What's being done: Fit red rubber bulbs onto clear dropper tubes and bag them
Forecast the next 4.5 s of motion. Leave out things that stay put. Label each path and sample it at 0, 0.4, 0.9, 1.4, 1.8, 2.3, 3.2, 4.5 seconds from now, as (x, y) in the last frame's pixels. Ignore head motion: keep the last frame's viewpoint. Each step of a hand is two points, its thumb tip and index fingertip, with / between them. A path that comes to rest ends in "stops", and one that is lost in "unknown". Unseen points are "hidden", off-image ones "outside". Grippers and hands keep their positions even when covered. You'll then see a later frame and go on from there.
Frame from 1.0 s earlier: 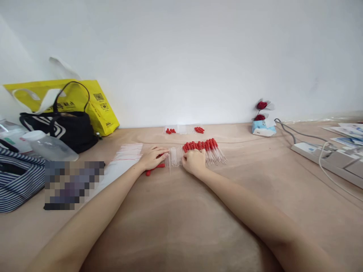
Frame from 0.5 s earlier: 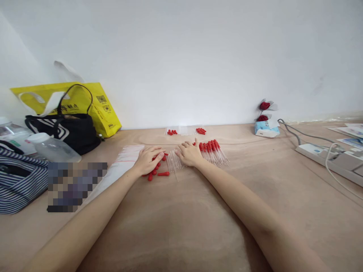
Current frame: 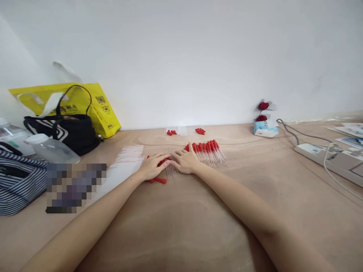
red rubber bulb: (161, 181) (158, 188) (158, 188) (157, 192) (156, 187) (186, 176) (183, 172) (187, 179)
clear dropper tube: hidden hidden hidden hidden hidden (203, 165) (197, 172) (196, 179)
left hand: (169, 161)/(171, 156) (169, 161)/(172, 158) (174, 154)/(175, 160) (158, 193)/(160, 183) (160, 190)/(157, 192) (187, 178)/(188, 174) (186, 174)/(189, 170) (189, 182)/(192, 179)
right hand: (169, 162)/(170, 155) (177, 164)/(176, 159) (191, 186)/(196, 185) (176, 182)/(180, 182) (178, 176)/(182, 175) (212, 168)/(207, 166) (206, 177)/(199, 176) (203, 180)/(199, 180)

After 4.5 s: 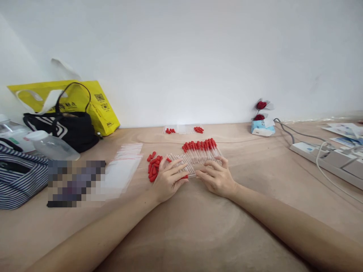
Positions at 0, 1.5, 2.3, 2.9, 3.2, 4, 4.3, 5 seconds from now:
red rubber bulb: (185, 176) (202, 145) hidden hidden hidden hidden hidden hidden
red rubber bulb: (169, 160) (169, 160) (169, 160) (173, 165) (184, 176) stops
clear dropper tube: hidden hidden hidden (189, 160) (202, 169) (193, 176) stops
left hand: (187, 178)/(190, 175) (176, 176)/(169, 162) (169, 160)/(169, 160) (174, 167)/(176, 166) (188, 177)/(187, 178) (187, 176)/(189, 177) (188, 177)/(189, 179) (183, 175)/(183, 178)
right hand: (200, 176)/(196, 176) (202, 147)/(202, 147) (178, 169)/(183, 170) (190, 162)/(191, 163) (208, 173)/(202, 169) (202, 177)/(196, 179) (199, 177)/(194, 179) (198, 175)/(195, 176)

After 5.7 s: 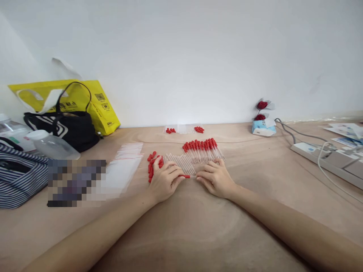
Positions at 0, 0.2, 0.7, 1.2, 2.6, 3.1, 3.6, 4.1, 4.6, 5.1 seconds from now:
red rubber bulb: (185, 177) (193, 155) (203, 146) hidden hidden hidden hidden hidden hidden hidden
clear dropper tube: (195, 178) (202, 160) hidden hidden hidden hidden hidden hidden hidden hidden
red rubber bulb: hidden hidden hidden hidden (159, 165) (171, 166) (182, 173) (182, 172) (183, 175) (185, 175)
clear dropper tube: hidden hidden hidden hidden (203, 168) (200, 166) (195, 172) (193, 173) stops
left hand: (184, 176)/(185, 178) (181, 175)/(182, 165) (178, 175)/(179, 170) (175, 175)/(171, 167) (162, 175)/(166, 177) (170, 167)/(174, 163) (186, 177)/(182, 176) (185, 174)/(188, 171) (185, 175)/(186, 177) (187, 176)/(187, 178)
right hand: (198, 178)/(197, 179) (204, 162)/(202, 162) (206, 149)/(206, 150) (191, 162)/(196, 165) (210, 173)/(206, 173) (209, 170)/(201, 167) (203, 174)/(200, 174) (201, 176)/(197, 176) (203, 176)/(196, 177) (202, 173)/(196, 175)

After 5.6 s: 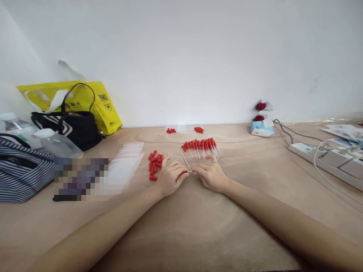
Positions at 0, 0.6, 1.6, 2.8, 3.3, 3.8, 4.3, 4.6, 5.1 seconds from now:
red rubber bulb: (185, 172) (193, 148) hidden hidden hidden hidden hidden hidden hidden
clear dropper tube: (191, 173) (197, 154) hidden hidden hidden hidden hidden hidden hidden
red rubber bulb: hidden hidden hidden (179, 172) (181, 166) (181, 165) (181, 168) stops
clear dropper tube: hidden hidden hidden (192, 158) (192, 164) (192, 165) (189, 168) stops
left hand: (188, 172)/(187, 175) (176, 167)/(176, 159) (159, 161)/(159, 158) (180, 174)/(179, 174) (184, 167)/(186, 166) (183, 166)/(185, 165) (184, 167)/(183, 168) (184, 170)/(185, 171) (185, 171)/(185, 172)
right hand: (196, 171)/(193, 173) (197, 154)/(196, 152) (187, 156)/(188, 159) (199, 158)/(198, 160) (203, 167)/(198, 167) (202, 169)/(195, 167) (199, 171)/(190, 169) (200, 170)/(191, 170) (194, 172)/(190, 172)

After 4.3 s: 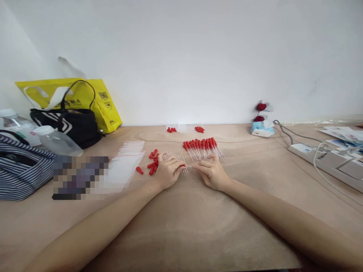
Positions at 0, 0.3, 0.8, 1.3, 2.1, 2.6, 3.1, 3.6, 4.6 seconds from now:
red rubber bulb: (183, 167) (184, 168) (183, 169) (184, 150) (182, 146) stops
clear dropper tube: (191, 167) (191, 168) (192, 170) (192, 156) (187, 154) stops
red rubber bulb: (140, 170) (140, 170) (140, 170) (140, 170) (140, 170) (141, 167) (180, 165) (184, 162) (183, 163)
clear dropper tube: hidden hidden hidden hidden hidden hidden (199, 159) (192, 162) (190, 164)
left hand: (185, 166)/(184, 168) (185, 169)/(186, 170) (186, 170)/(186, 171) (169, 159)/(169, 152) (140, 176)/(145, 173) (144, 170)/(144, 171) (182, 166)/(184, 160) (186, 164)/(186, 164) (184, 164)/(186, 164)
right hand: (200, 170)/(191, 168) (201, 169)/(192, 169) (195, 171)/(191, 171) (195, 160)/(192, 160) (184, 154)/(184, 157) (185, 162)/(188, 166) (205, 163)/(201, 162) (202, 167)/(198, 166) (198, 170)/(193, 169)

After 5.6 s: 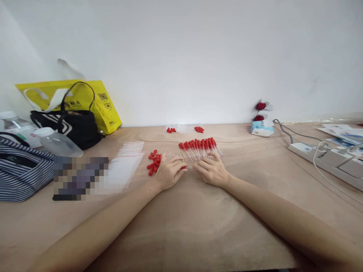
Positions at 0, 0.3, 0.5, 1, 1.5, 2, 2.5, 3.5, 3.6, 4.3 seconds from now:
red rubber bulb: (184, 168) (182, 167) (183, 169) (183, 169) (182, 147) stops
clear dropper tube: (191, 167) (191, 167) (191, 168) (190, 168) (188, 152) (184, 152) stops
red rubber bulb: hidden hidden hidden hidden hidden hidden (153, 157) (155, 153) (155, 153) (177, 165)
left hand: (187, 169)/(188, 168) (185, 169)/(186, 167) (186, 169)/(187, 169) (185, 170)/(186, 172) (171, 156)/(168, 148) (173, 158)/(171, 151) (160, 165)/(156, 163) (161, 156)/(159, 157) (160, 155)/(159, 155) (183, 166)/(181, 164)
right hand: (198, 168)/(194, 168) (197, 168)/(194, 167) (200, 167)/(194, 169) (199, 167)/(193, 169) (190, 154)/(190, 156) (186, 152)/(188, 153) (185, 162)/(188, 164) (205, 166)/(206, 169) (204, 166)/(204, 169) (204, 167)/(200, 167)

